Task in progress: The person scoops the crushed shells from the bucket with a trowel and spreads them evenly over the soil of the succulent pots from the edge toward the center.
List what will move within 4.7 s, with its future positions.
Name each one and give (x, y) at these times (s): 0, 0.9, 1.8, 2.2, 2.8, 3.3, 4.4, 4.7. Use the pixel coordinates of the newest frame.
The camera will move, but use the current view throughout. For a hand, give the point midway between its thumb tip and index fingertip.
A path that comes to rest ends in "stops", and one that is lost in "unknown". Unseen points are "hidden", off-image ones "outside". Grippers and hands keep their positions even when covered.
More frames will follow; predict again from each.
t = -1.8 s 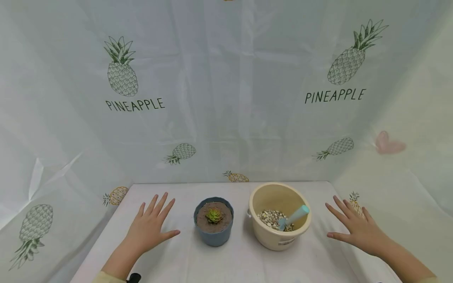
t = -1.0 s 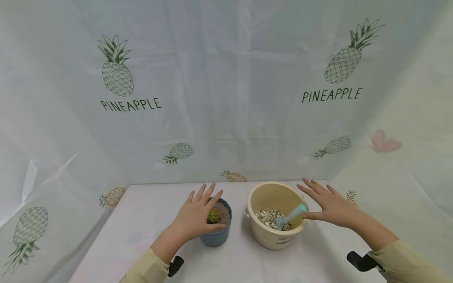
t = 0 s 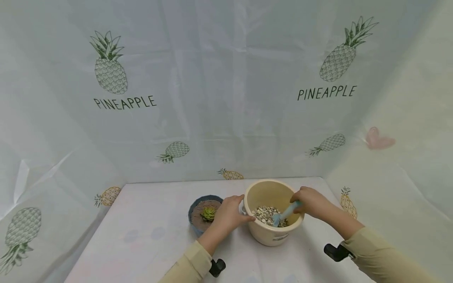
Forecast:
light blue plastic trowel: (285, 214) (285, 202) (277, 206) (274, 209) (277, 209) (282, 207) (276, 190) (261, 190)
left hand: (252, 209) (252, 211) (251, 210) (251, 210) (251, 210) (251, 210) (224, 204) (208, 205)
right hand: (296, 212) (298, 199) (290, 208) (289, 209) (293, 206) (301, 204) (302, 185) (285, 184)

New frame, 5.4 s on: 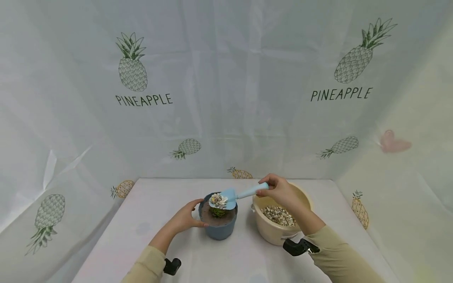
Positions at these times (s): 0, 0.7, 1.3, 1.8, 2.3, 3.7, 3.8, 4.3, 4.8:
light blue plastic trowel: (238, 196) (225, 201) (222, 199) (220, 196) (221, 197) (242, 192) (247, 192) (279, 189) (295, 201)
left hand: (206, 215) (206, 212) (206, 212) (205, 212) (205, 212) (205, 201) (209, 200) (243, 209) (262, 212)
right hand: (260, 190) (241, 194) (234, 191) (230, 188) (230, 189) (257, 187) (262, 186) (299, 186) (313, 199)

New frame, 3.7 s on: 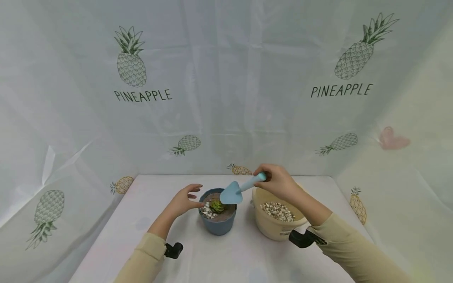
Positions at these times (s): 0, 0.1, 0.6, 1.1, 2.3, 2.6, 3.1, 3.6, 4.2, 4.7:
light blue plastic trowel: (241, 189) (246, 188) (278, 185) (294, 197) (287, 199) (284, 200) (277, 202) (280, 204) (286, 205) (288, 203)
left hand: (205, 197) (209, 196) (242, 205) (261, 208) stops
right hand: (256, 183) (261, 183) (299, 183) (312, 196) (294, 194) (295, 196) (287, 198) (293, 201) (305, 200) (312, 198)

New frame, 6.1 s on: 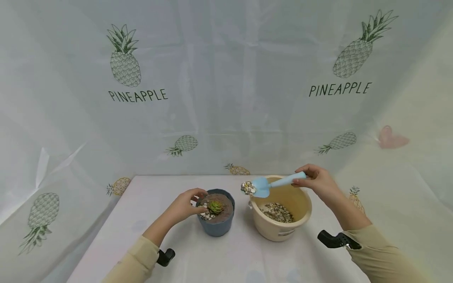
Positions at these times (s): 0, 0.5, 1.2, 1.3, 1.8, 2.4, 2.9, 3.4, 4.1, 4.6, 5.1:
light blue plastic trowel: (272, 185) (255, 188) (249, 191) (248, 191) (246, 193) (238, 196) (233, 200) (226, 203) (222, 203) stops
left hand: (208, 204) (198, 211) (203, 210) (204, 210) (204, 210) (202, 214) (203, 218) stops
right hand: (297, 178) (278, 180) (271, 182) (271, 183) (268, 185) (261, 186) (254, 190) (246, 192) (239, 194) stops

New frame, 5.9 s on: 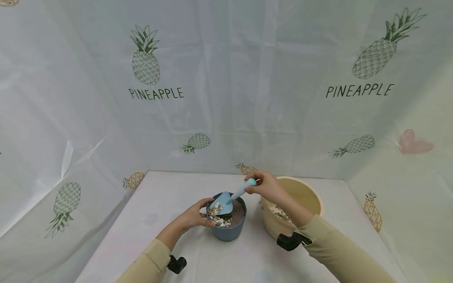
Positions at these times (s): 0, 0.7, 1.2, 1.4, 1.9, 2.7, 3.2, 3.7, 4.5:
light blue plastic trowel: (232, 197) (232, 195) (232, 195) (232, 195) (244, 191) (298, 183) (309, 194) (306, 197) (301, 196)
left hand: (214, 215) (215, 215) (213, 215) (213, 212) (221, 200) (261, 207) (269, 205) stops
right hand: (246, 188) (243, 182) (243, 184) (243, 184) (260, 182) (323, 181) (331, 192) (322, 195) (318, 197)

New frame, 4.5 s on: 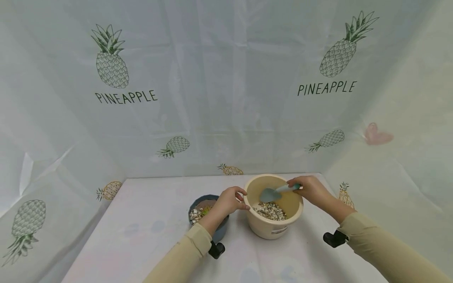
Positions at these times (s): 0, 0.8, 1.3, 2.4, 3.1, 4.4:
light blue plastic trowel: (280, 192) (282, 204) (283, 205) (282, 202) (286, 198) (254, 192)
left hand: (250, 204) (250, 204) (250, 204) (250, 204) (249, 203) (204, 205)
right hand: (295, 192) (296, 198) (295, 196) (298, 192) (307, 183) (278, 180)

